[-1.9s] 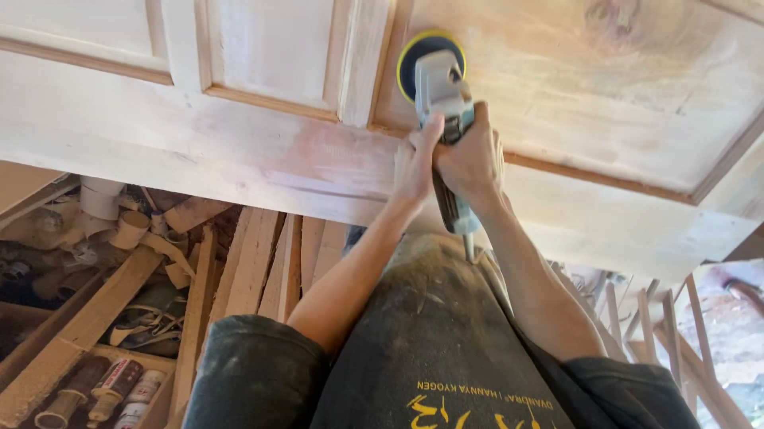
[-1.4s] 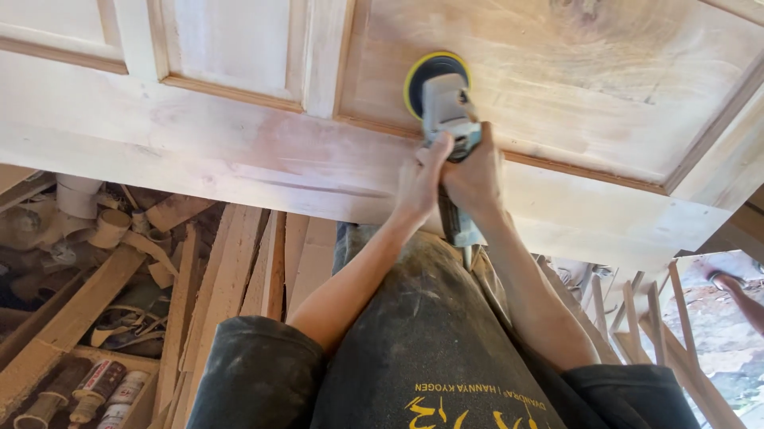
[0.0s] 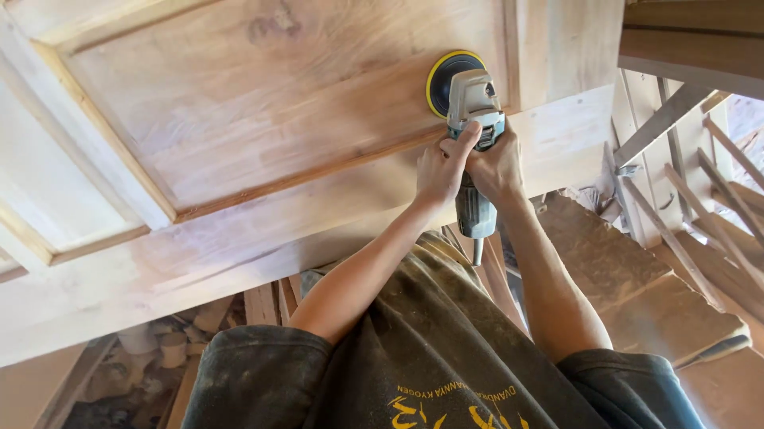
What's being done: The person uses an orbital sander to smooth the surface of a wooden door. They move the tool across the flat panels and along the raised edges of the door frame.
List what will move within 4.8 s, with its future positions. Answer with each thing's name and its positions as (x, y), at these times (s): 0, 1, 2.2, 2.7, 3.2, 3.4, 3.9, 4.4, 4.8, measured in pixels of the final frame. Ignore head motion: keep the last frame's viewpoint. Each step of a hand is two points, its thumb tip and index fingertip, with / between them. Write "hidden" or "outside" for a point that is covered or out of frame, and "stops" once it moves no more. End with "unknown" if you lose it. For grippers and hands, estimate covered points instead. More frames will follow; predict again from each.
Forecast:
teal electric sander with yellow disc: (475, 138) (493, 14) (610, 62) (597, 118) (595, 121) (595, 120) (588, 116) (607, 66) (604, 1)
left hand: (485, 125)/(466, 145) outside/(487, 41) (614, 171)/(574, 146) (540, 210)/(515, 171) (368, 181)/(354, 161) (367, 180)/(352, 159) (371, 179)/(352, 157) (388, 182)/(345, 146) (387, 185)/(341, 148)
right hand: (455, 136)/(469, 127) (468, 10)/(491, 4) (595, 70)/(588, 51) (579, 135)/(588, 116) (565, 132)/(579, 117) (563, 132)/(577, 117) (560, 129)/(572, 116) (580, 74)/(591, 63) (566, 13)/outside

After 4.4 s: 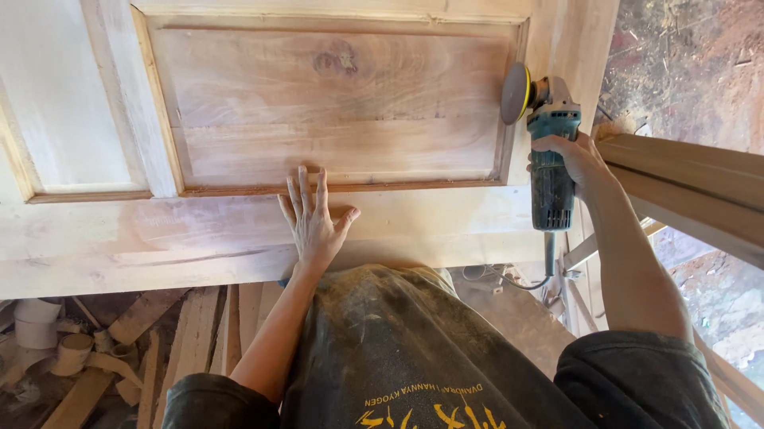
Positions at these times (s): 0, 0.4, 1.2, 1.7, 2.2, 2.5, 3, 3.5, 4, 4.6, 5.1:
teal electric sander with yellow disc: (552, 141) (549, 89) (450, 149) (381, 129) (364, 136) (427, 125) (460, 172) (443, 175) (447, 190) (344, 89) (313, 122)
left hand: (359, 211)/(323, 172) (357, 215)/(319, 174) (387, 216)/(374, 187) (382, 237)/(371, 195) (352, 226)/(373, 199) (257, 123)/(256, 99) (266, 49)/(267, 40) (279, 37)/(275, 40) (274, 13)/outside (339, 134)/(337, 155) (269, 125)/(281, 155)
right hand: (530, 143)/(539, 137) (519, 92)/(535, 84) (442, 155)/(444, 136) (379, 132)/(368, 125) (366, 142)/(342, 130) (425, 131)/(412, 110) (461, 169)/(452, 154) (442, 171)/(438, 162) (445, 186)/(443, 180) (293, 84)/(329, 90) (278, 134)/(298, 121)

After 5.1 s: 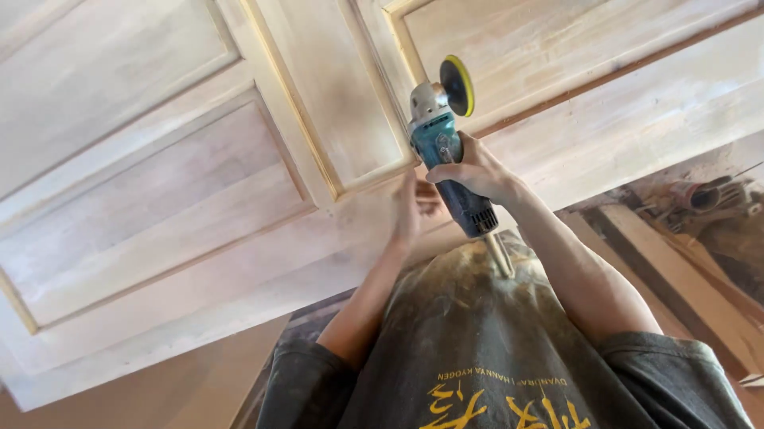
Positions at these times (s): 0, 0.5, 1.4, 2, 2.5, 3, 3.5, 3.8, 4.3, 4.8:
teal electric sander with yellow disc: (444, 153) (434, 166) (435, 164) (433, 165) (434, 161) (434, 152) (428, 126) (426, 119) (416, 108) (439, 143)
left hand: (412, 171)/(432, 187) (417, 124)/(406, 140) (421, 127)/(416, 151) (412, 129)/(407, 150) (418, 124)/(405, 144) (424, 111)/(401, 131) (429, 78)/(386, 101) (431, 70)/(387, 93) (414, 62)/(372, 83) (431, 103)/(394, 119)
right hand: (419, 182)/(433, 155) (423, 197)/(446, 167) (423, 184)/(446, 164) (423, 186)/(447, 165) (423, 185)/(448, 163) (424, 175)/(445, 156) (418, 149)/(438, 132) (409, 145)/(433, 124) (402, 133)/(427, 114) (430, 168)/(451, 150)

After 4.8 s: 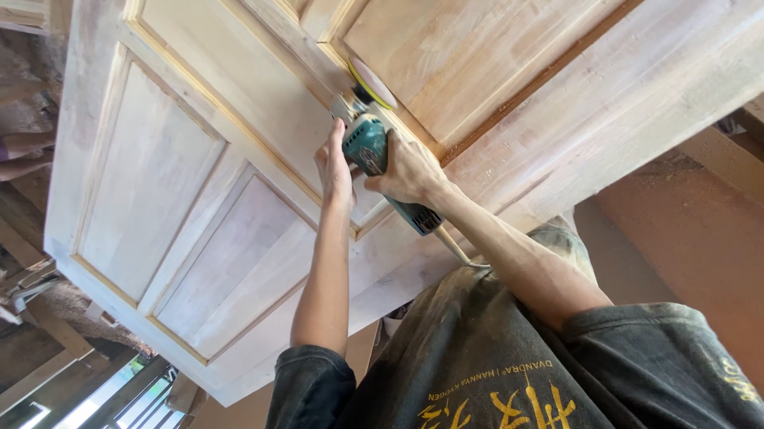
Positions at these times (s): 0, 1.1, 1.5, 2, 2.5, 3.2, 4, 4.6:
teal electric sander with yellow disc: (372, 149) (421, 114) (414, 157) (401, 226) (431, 191) (383, 224) (416, 169) (406, 176)
left hand: (340, 119)/(337, 138) (450, 203)/(470, 171) (464, 233)/(464, 217) (375, 234)/(414, 220) (415, 189)/(453, 183) (354, 218)/(393, 205) (393, 155)/(429, 156) (378, 171)/(422, 165)
right hand: (358, 180)/(388, 151) (415, 137)/(408, 115) (397, 185)/(416, 156) (399, 250)/(407, 220) (415, 214)/(425, 188) (372, 249)/(384, 222) (399, 183)/(410, 164) (393, 195)/(400, 172)

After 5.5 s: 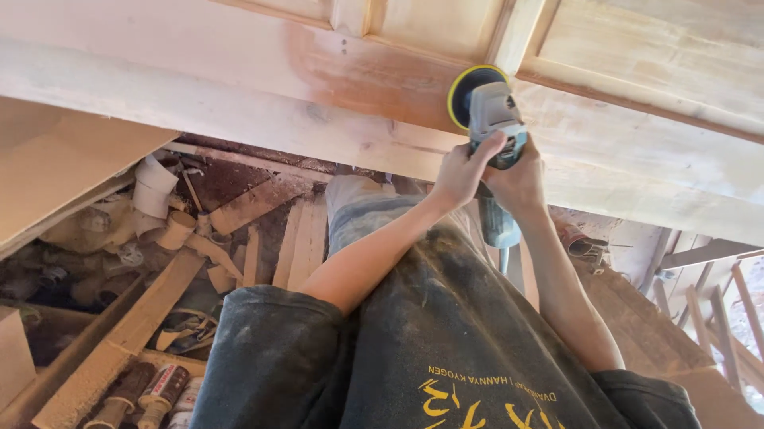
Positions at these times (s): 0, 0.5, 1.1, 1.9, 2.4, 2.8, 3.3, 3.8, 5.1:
teal electric sander with yellow disc: (498, 145) (517, 177) (402, 135) (513, 152) (450, 132) (531, 135) (536, 152) (524, 156) (462, 126)
left hand: (514, 137)/(504, 159) (535, 175)/(513, 191) (394, 116)/(410, 131) (522, 148)/(516, 169) (450, 118)/(450, 126) (558, 129)/(535, 150) (565, 149)/(535, 173) (542, 149)/(530, 190) (442, 114)/(472, 142)
right hand: (470, 155)/(496, 141) (491, 182)/(511, 176) (385, 162)/(415, 130) (483, 159)/(511, 151) (418, 140)/(453, 128) (509, 136)/(533, 132) (521, 149)/(529, 153) (513, 156)/(527, 152) (447, 135)/(468, 106)

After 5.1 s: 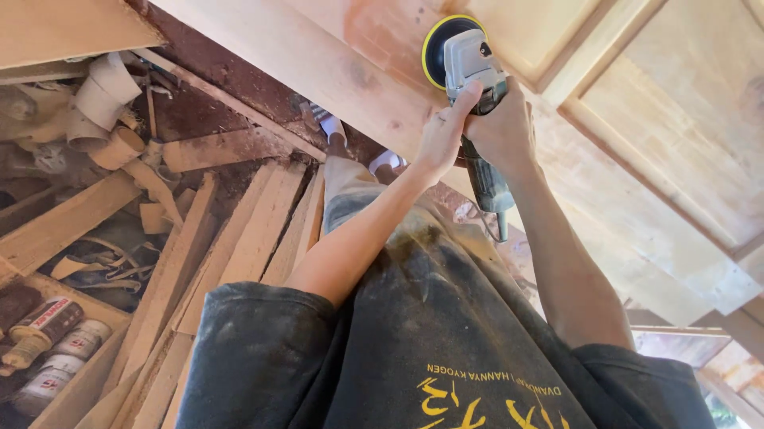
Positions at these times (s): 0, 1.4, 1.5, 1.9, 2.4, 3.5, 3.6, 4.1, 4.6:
teal electric sander with yellow disc: (480, 110) (493, 135) (481, 135) (522, 159) (538, 151) (508, 141) (495, 130) (493, 119) (510, 129)
left hand: (472, 90)/(485, 129) (524, 129)/(483, 161) (504, 133)/(468, 161) (563, 165)/(508, 185) (578, 154)/(526, 173) (510, 149)/(505, 166) (496, 136)/(493, 151) (493, 124)/(489, 139) (525, 126)/(504, 147)
right hand: (459, 115)/(486, 90) (472, 128)/(495, 123) (460, 132)/(495, 124) (502, 152)/(518, 157) (514, 141)/(533, 140) (486, 148)/(511, 133) (472, 134)/(501, 117) (469, 126)/(494, 107) (494, 129)/(510, 122)

